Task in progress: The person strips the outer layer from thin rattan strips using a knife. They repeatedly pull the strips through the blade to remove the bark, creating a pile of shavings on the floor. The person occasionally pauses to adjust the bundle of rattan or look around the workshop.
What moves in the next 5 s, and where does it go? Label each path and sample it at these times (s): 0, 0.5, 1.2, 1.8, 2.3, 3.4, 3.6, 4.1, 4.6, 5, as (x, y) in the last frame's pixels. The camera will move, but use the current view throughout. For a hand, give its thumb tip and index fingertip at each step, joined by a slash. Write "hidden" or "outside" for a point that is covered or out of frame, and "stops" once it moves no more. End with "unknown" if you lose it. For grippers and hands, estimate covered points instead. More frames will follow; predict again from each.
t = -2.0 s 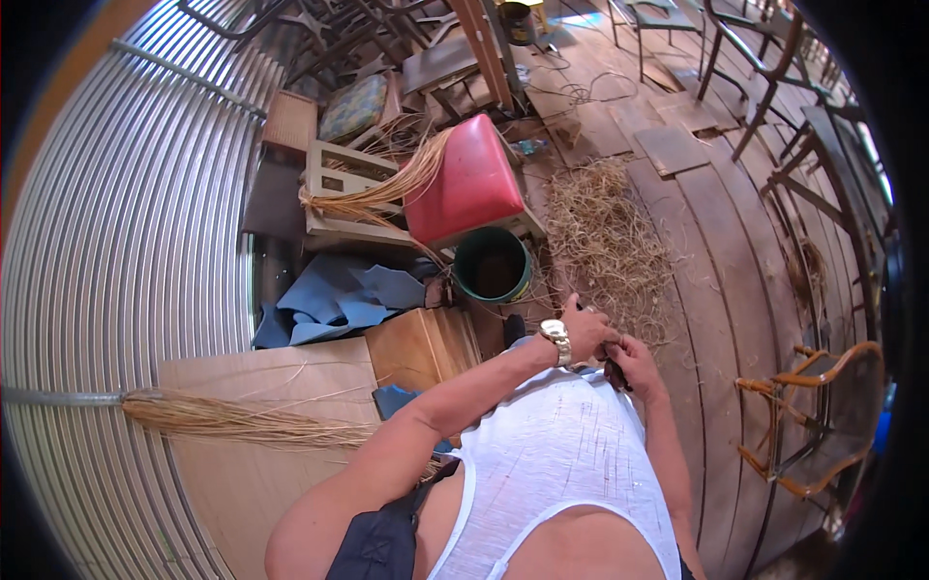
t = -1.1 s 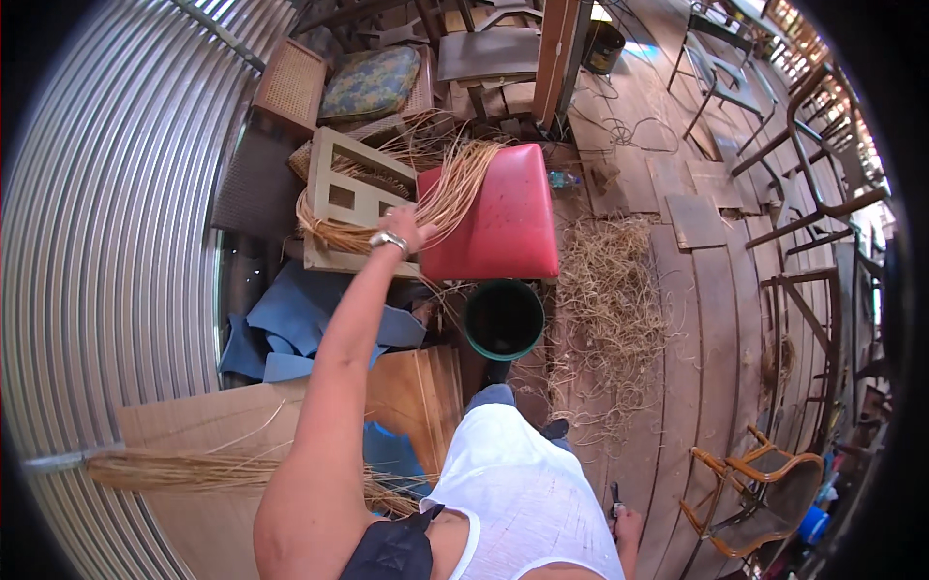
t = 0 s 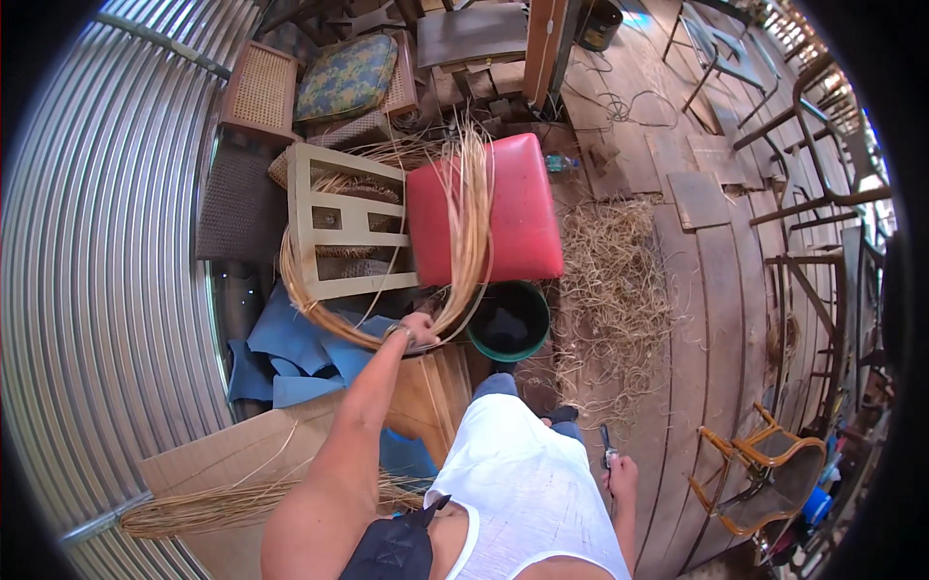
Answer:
coiled bundle of rattan strips: (421, 342) (421, 320) (443, 311) (447, 304) (464, 312) stops
black-handled knife: (607, 442) (597, 429) (596, 447) (597, 450) (591, 448) (616, 436) (636, 475) (647, 471) (658, 467) (655, 482)
single thin rattan strip: hidden hidden hidden hidden (417, 283) (515, 413) (573, 461) (601, 458) (628, 473) (594, 464)
left hand: (439, 344)/(427, 333) (411, 325)/(412, 329) (431, 333)/(425, 330) (414, 318)/(412, 314) (411, 305)/(413, 305) (603, 461)/(600, 457) (559, 457)/(555, 451) (486, 382)/(478, 374) (604, 455)/(594, 452) (519, 406)/(512, 403)
right hand: (614, 455)/(612, 466) (606, 442)/(605, 454) (603, 458)/(602, 471) (605, 462)/(604, 475) (599, 460)/(598, 472) (629, 450)/(631, 454) (645, 488)/(648, 488) (714, 542)/(717, 539) (661, 484)/(658, 484) (657, 496)/(651, 499)

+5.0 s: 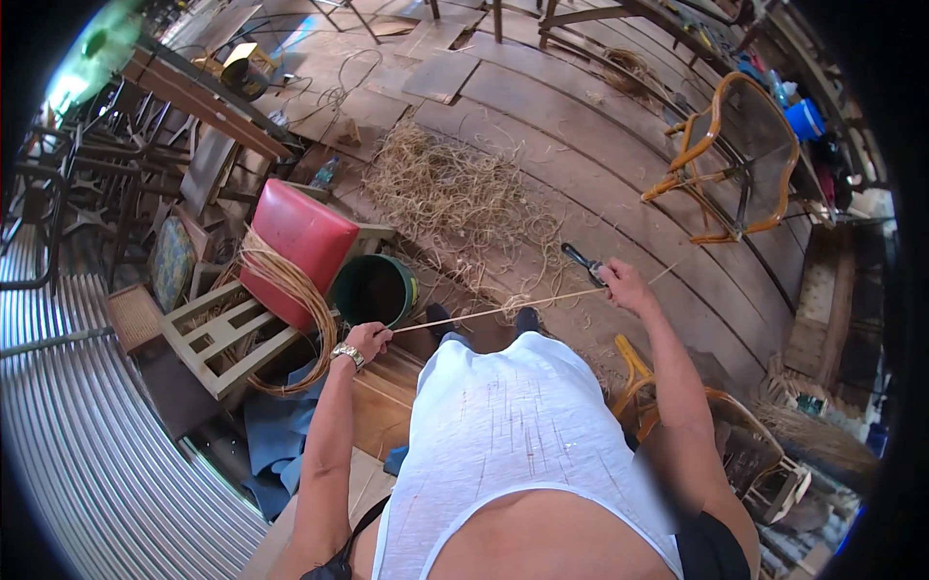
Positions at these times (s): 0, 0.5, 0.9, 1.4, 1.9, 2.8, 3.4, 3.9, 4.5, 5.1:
black-handled knife: (584, 262) (570, 274) (600, 265) (571, 275) (540, 308) (498, 318) (471, 293) (469, 291) (430, 255) (455, 251)
single thin rattan strip: (496, 310) (488, 343) (489, 258) (364, 291) (456, 326) (417, 323) (507, 281) (505, 278) (441, 301) (476, 271)
left hand: (388, 333)/(387, 338) (408, 291)/(412, 298) (426, 197)/(430, 202) (327, 329)/(351, 329) (448, 398)/(440, 407) (380, 385)/(374, 385) (495, 313)/(497, 324) (490, 310)/(487, 322) (427, 369)/(425, 383) (460, 289)/(466, 297)
right hand: (601, 269)/(604, 279) (591, 275)/(597, 278) (620, 274)/(619, 275) (590, 275)/(590, 277) (565, 303)/(568, 305) (520, 314)/(522, 315) (501, 296)/(507, 298) (491, 300)/(500, 310) (446, 244)/(462, 251) (475, 247)/(490, 257)

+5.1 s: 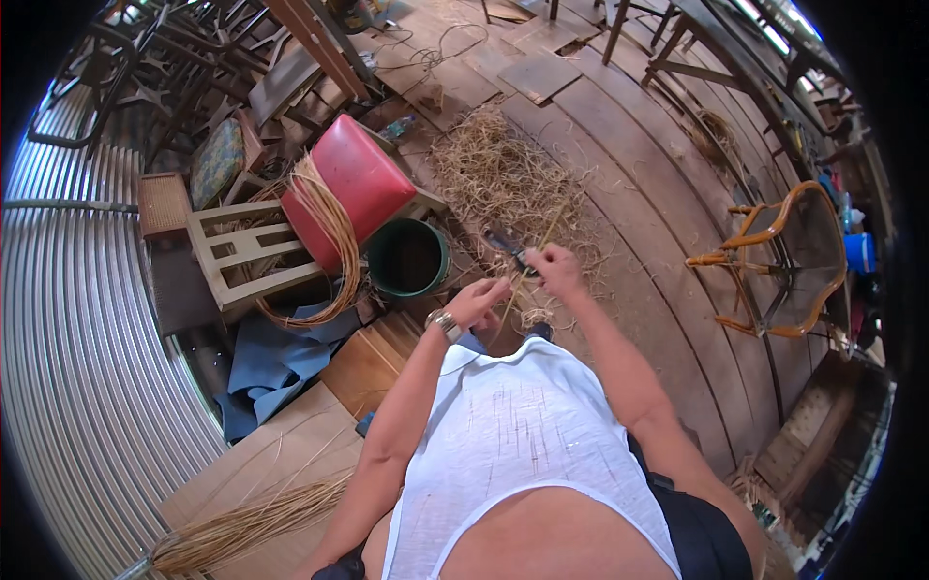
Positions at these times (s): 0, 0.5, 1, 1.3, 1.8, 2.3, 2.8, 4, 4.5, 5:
black-handled knife: (509, 249) (621, 208) (527, 260) (517, 270) (607, 217) (541, 268) (607, 239) (711, 253) (537, 290) (536, 326)
single thin rattan strip: (523, 275) (512, 313) (531, 293) (526, 293) (514, 314) (546, 292) (516, 328) (427, 337) (476, 275) (522, 312)
left hand: (503, 288)/(504, 297) (417, 386)/(415, 388) (526, 297)/(523, 299) (529, 291)/(516, 305) (409, 370)/(394, 353) (546, 293)/(534, 301) (387, 376)/(382, 372) (315, 329)/(321, 338) (538, 328)/(530, 330) (560, 318)/(565, 316)
right hand: (530, 253)/(540, 268) (628, 209)/(630, 222) (547, 263)/(553, 279) (536, 271)/(546, 286) (623, 221)/(626, 238) (556, 274)/(562, 290) (621, 243)/(625, 259) (719, 259)/(716, 272) (557, 302)/(566, 300) (554, 343)/(587, 295)

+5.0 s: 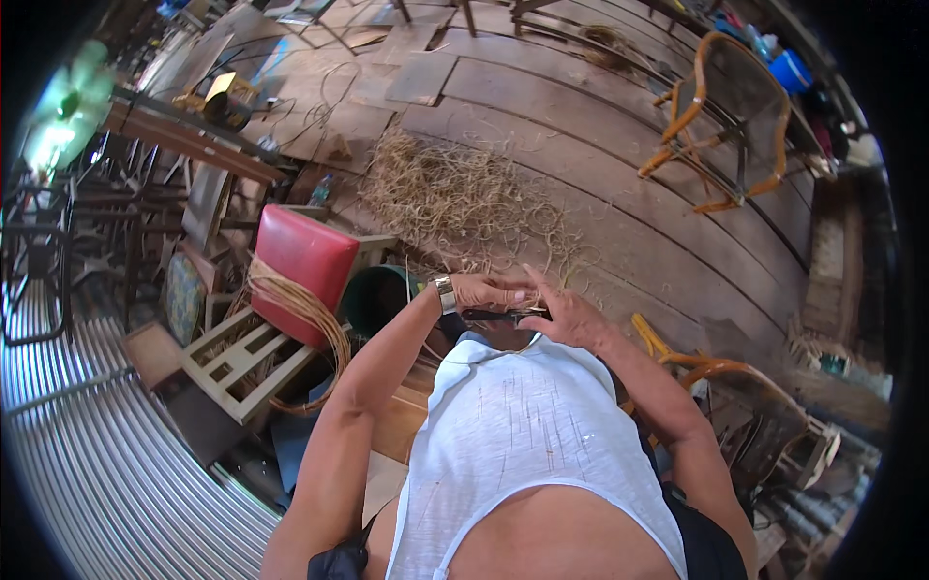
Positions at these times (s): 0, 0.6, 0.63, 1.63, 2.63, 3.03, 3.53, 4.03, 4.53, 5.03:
black-handled knife: (501, 315) (540, 288) (540, 286) (559, 250) (566, 270) (509, 232) (493, 262) (486, 275) (602, 200) (518, 245)
single thin rattan strip: (486, 307) (507, 309) (505, 308) (506, 239) (463, 230) (514, 257) (514, 273) (523, 268) (528, 300) (545, 240)
left hand: (522, 295)/(530, 290) (483, 249)/(479, 247) (510, 283)/(506, 280) (501, 260)/(497, 264) (457, 243)/(461, 241) (497, 278)/(500, 287) (502, 297)/(502, 306) (506, 289)/(496, 302) (416, 402)/(415, 409) (529, 267)/(523, 284)
right hand: (526, 322)/(534, 262) (554, 304)/(580, 274) (554, 301)/(579, 273) (580, 256)/(585, 258) (584, 273)/(585, 277) (531, 236)/(535, 244) (518, 266)/(524, 269) (507, 278)/(514, 291) (616, 201)/(621, 218) (535, 244)/(544, 260)

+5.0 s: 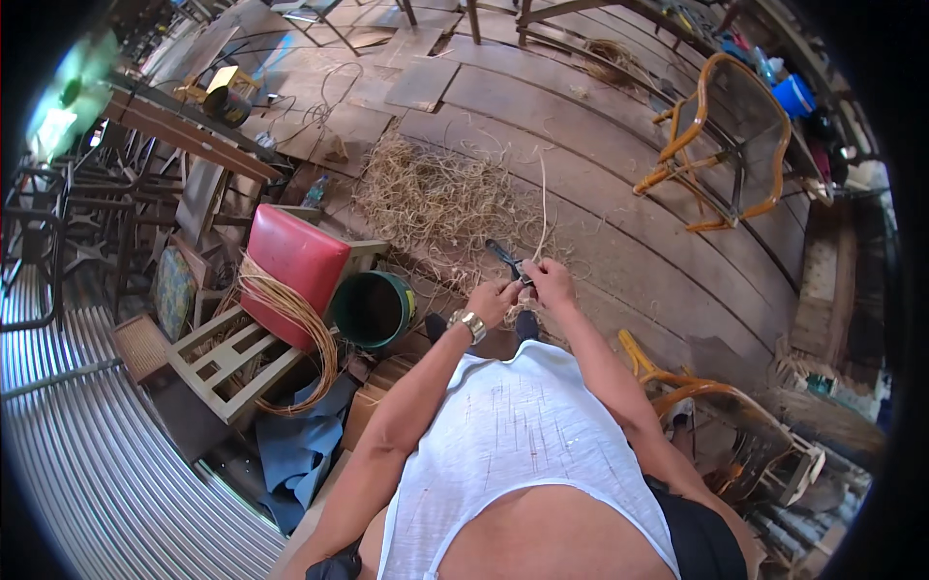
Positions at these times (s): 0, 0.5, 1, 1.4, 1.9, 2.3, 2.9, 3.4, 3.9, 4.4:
black-handled knife: (508, 261) (699, 216) (471, 311) (509, 284) (624, 236) (646, 221) (602, 251) (646, 239) (574, 252) (532, 301)
single thin rattan strip: (536, 258) (432, 348) (485, 334) (480, 343) (494, 340) (493, 287) (489, 331) (489, 353) (476, 307) (466, 297)
left hand: (518, 285)/(511, 301) (341, 430)/(336, 440) (483, 344)/(479, 345) (445, 372)/(438, 375) (363, 409)/(363, 411) (417, 364)/(416, 370) (364, 384)/(361, 387) (333, 421)/(332, 426) (383, 367)/(390, 380) (394, 263)/(403, 256)
right hand: (526, 262)/(533, 278) (704, 215)/(701, 229) (499, 307)/(505, 305) (530, 284)/(539, 288) (644, 231)/(648, 234) (653, 227)/(658, 230) (619, 249)/(623, 258) (660, 236)/(664, 246) (591, 256)/(594, 266) (549, 306)/(553, 316)

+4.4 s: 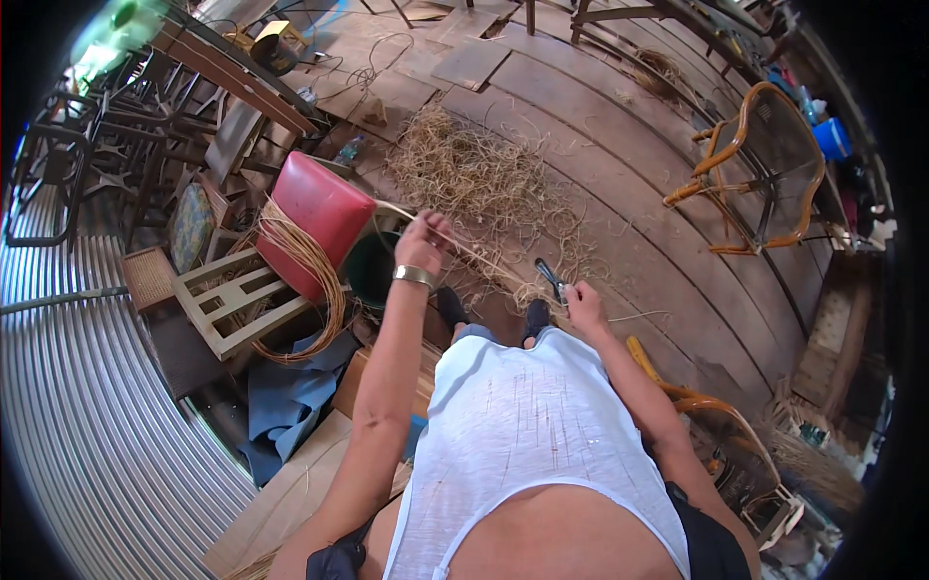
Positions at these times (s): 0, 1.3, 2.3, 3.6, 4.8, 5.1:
black-handled knife: (552, 280) (533, 249) (528, 236) (619, 250) (631, 274) (545, 296)
single thin rattan strip: (486, 262) (531, 304) (439, 251) (475, 269) (413, 307) (457, 273)
left hand: (420, 216)/(430, 211) (511, 302)/(495, 307) (463, 250)/(469, 254) (327, 273)/(334, 271) (416, 290)/(426, 297) (453, 282)/(457, 285)
right hand: (568, 288)/(570, 299) (550, 250)/(553, 268) (546, 242)/(546, 251) (633, 252)/(630, 263) (641, 268)/(642, 282) (560, 294)/(561, 296)

